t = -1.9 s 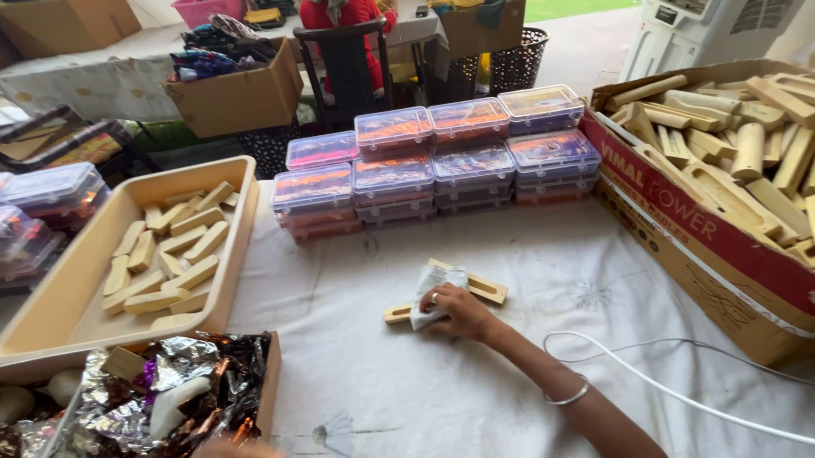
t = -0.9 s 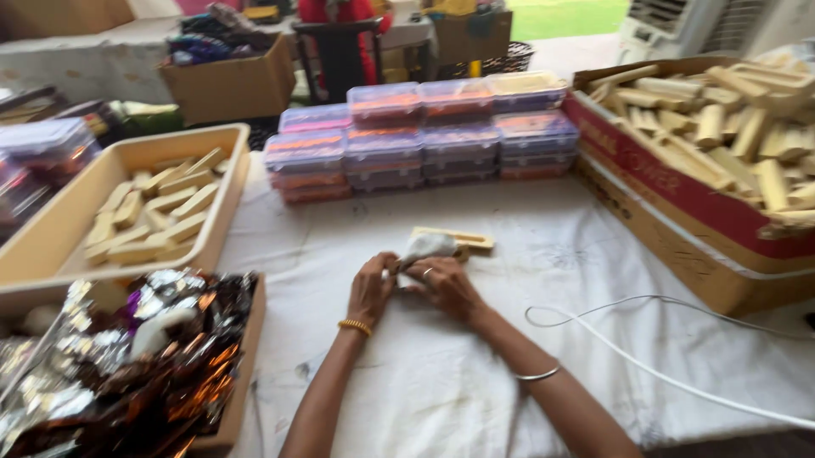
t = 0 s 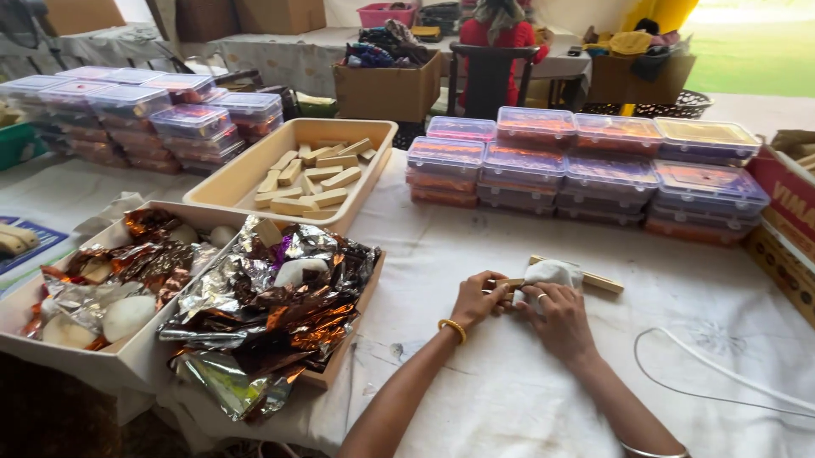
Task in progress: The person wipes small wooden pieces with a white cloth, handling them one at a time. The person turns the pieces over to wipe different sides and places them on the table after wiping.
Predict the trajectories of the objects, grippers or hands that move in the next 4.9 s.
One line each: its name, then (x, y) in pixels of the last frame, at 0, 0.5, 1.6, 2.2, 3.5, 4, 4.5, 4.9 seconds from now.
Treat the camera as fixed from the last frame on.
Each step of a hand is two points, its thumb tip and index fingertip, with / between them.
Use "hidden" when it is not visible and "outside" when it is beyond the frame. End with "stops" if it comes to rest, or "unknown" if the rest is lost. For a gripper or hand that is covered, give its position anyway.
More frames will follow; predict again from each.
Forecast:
white wiping cloth: (550, 276) (548, 281) (557, 268) (571, 267) (571, 282) (547, 307) (580, 297) (583, 293)
slotted wooden piece: (525, 284) (527, 288) (535, 283) (538, 280) (544, 288) (556, 300) (563, 296) (546, 287)
left hand: (507, 285)/(507, 280) (512, 289)/(503, 289) (514, 285)/(509, 282) (513, 286)/(513, 280) (521, 291)/(523, 282) (529, 303)/(534, 291) (540, 305)/(540, 287) (523, 285)/(522, 281)
right hand: (521, 306)/(529, 289) (522, 313)/(528, 293) (530, 315)/(536, 290) (545, 298)/(555, 282) (549, 308)/(550, 292) (550, 307)/(550, 290) (566, 304)/(567, 286) (586, 296)/(602, 282)

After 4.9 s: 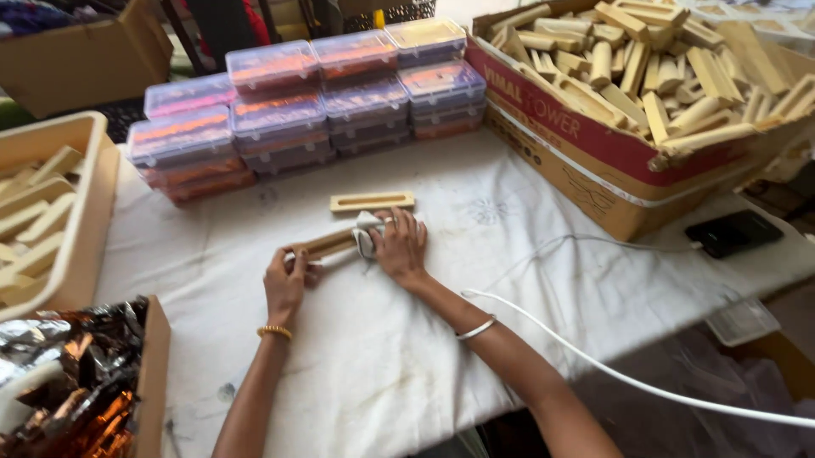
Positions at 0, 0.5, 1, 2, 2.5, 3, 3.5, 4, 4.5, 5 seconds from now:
white wiping cloth: (368, 233) (364, 255) (346, 265) (369, 248) (365, 248) (346, 260) (337, 263) (338, 263) (345, 261) (358, 250)
slotted wooden piece: (334, 243) (345, 249) (367, 253) (334, 249) (331, 248) (352, 251) (350, 249) (338, 253) (358, 251) (360, 240)
left hand: (311, 253)/(310, 248) (326, 260)/(316, 244) (336, 272)/(333, 251) (305, 251)/(301, 247) (305, 251)/(303, 251) (328, 265)/(327, 254) (323, 260)/(323, 260) (310, 253)/(312, 254) (338, 271)/(329, 253) (327, 267)/(326, 247)
right hand: (371, 234)/(378, 216) (365, 247)/(363, 235) (356, 260)/(345, 245) (380, 236)/(371, 223) (374, 242)/(371, 226) (350, 255)/(345, 236) (347, 257)/(334, 242) (353, 257)/(342, 238) (353, 257)/(343, 243) (355, 246)/(347, 232)

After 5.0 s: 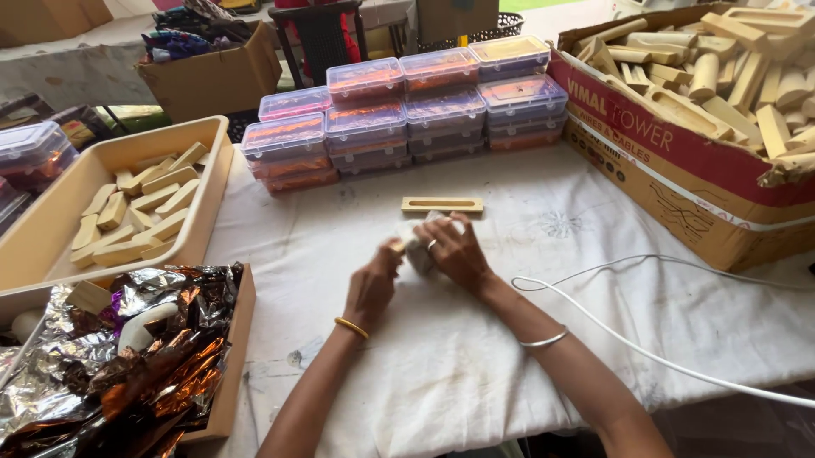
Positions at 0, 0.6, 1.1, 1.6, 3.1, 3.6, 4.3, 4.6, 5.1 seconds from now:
white wiping cloth: (423, 249) (417, 251) (421, 247) (400, 251) (391, 246) (425, 240) (413, 246) (427, 244) (448, 241)
slotted wooden piece: (427, 239) (401, 241) (401, 238) (403, 238) (415, 243) (407, 245) (406, 244) (403, 256) (428, 259)
left hand: (393, 262)/(394, 242) (370, 246)/(360, 230) (372, 243)/(368, 230) (388, 248)/(380, 237) (382, 252)/(379, 239) (377, 251)/(380, 241) (383, 253)/(380, 244) (394, 253)/(390, 247) (424, 282)/(423, 260)
right hand: (421, 245)/(415, 230) (426, 249)/(420, 229) (433, 242)/(428, 228) (417, 254)/(404, 242) (405, 262)/(389, 237) (422, 243)/(418, 230) (416, 249)/(414, 233) (439, 237)/(431, 224) (457, 212)/(444, 232)

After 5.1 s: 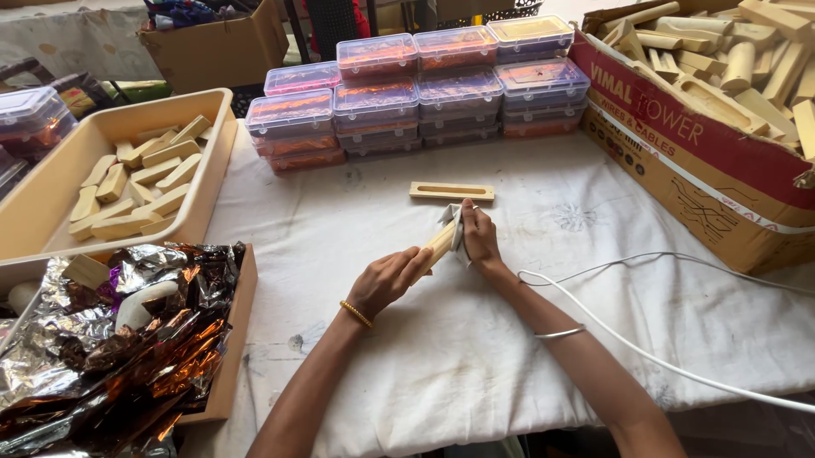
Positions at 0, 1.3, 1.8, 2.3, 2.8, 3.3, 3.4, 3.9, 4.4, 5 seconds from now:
white wiping cloth: (456, 229) (463, 235) (441, 234) (465, 222) (432, 251) (451, 234) (430, 252) (422, 265) (430, 248) (444, 233)
slotted wooden piece: (436, 247) (440, 250) (425, 227) (443, 231) (432, 210) (437, 226) (431, 216) (429, 216) (436, 219) (438, 224)
left hand: (430, 271)/(431, 248) (425, 265)/(420, 251) (421, 250)/(413, 249) (425, 268)/(429, 243) (410, 263)/(414, 234) (416, 267)/(411, 255) (417, 271)/(409, 257) (406, 266)/(404, 249) stops
right hand: (467, 200)/(452, 220) (468, 204)/(460, 211) (448, 211)/(447, 202) (471, 212)/(469, 207) (424, 247)/(431, 225) (458, 213)/(449, 215) (434, 237)/(431, 231) (424, 248)/(422, 235) (442, 229)/(433, 222) (463, 214)/(447, 210)

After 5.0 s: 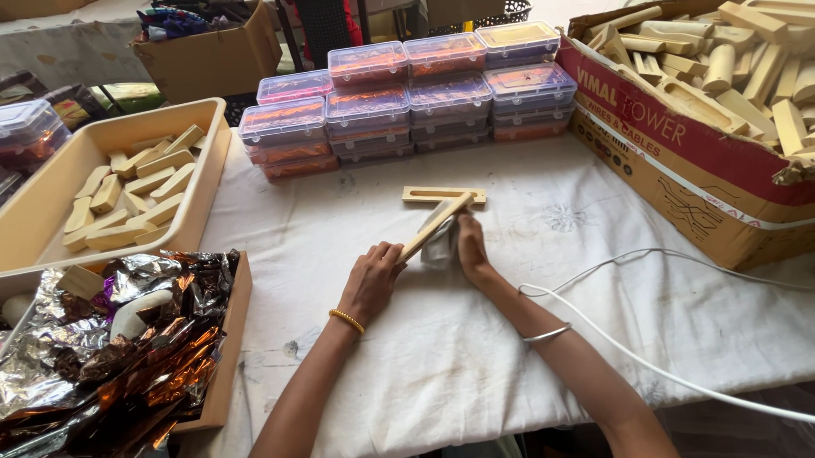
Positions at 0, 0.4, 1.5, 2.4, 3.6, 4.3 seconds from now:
white wiping cloth: (441, 235) (418, 264) (424, 257) (427, 253) (423, 240) (407, 253)
slotted wooden piece: (434, 226) (426, 217) (422, 213) (413, 230) stops
left hand: (404, 263)/(400, 252) (395, 266)/(398, 248) (398, 259)/(398, 245) (383, 249)/(357, 214) (388, 244)/(385, 235) (389, 243)/(393, 240)
right hand: (459, 216)/(444, 213) (417, 254)/(418, 238) (419, 245)/(420, 230) (417, 245)/(418, 232) (429, 245)/(421, 237) (411, 247)/(418, 247)

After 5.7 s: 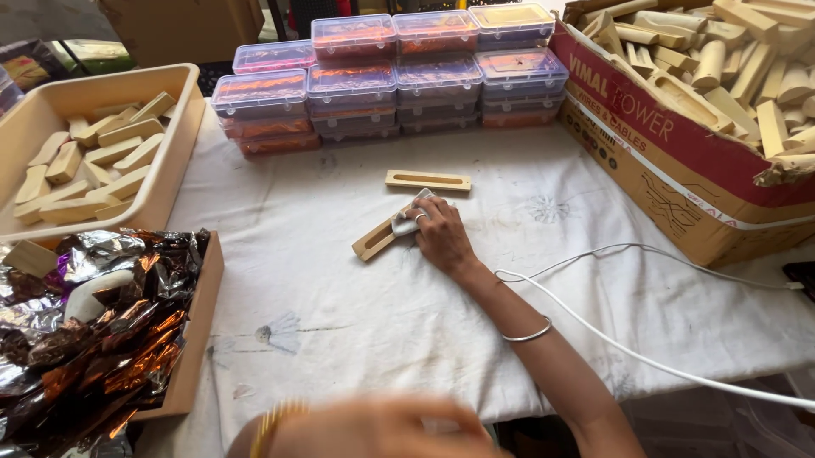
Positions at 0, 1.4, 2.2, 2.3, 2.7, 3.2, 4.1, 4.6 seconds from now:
white wiping cloth: (413, 214) (404, 200) (433, 194) (434, 190) (434, 197) (420, 201) (451, 184) (435, 148)
slotted wooden piece: (388, 232) (373, 209) (414, 218) (401, 223) (418, 229) (388, 226) (425, 208) (385, 183)
left hand: outside (350, 207)/(353, 208) (396, 232)/(394, 220) (383, 223)/(388, 221) (394, 249)/(403, 236) (366, 226)/(370, 221) (418, 211)/(423, 218) (361, 192)/(369, 200)
right hand: (419, 231)/(409, 212) (411, 213)/(401, 194) (441, 186)/(436, 190) (432, 189)/(434, 183) (443, 185)/(437, 207) (421, 192)/(426, 214) (437, 184)/(438, 172) (446, 129)/(462, 103)

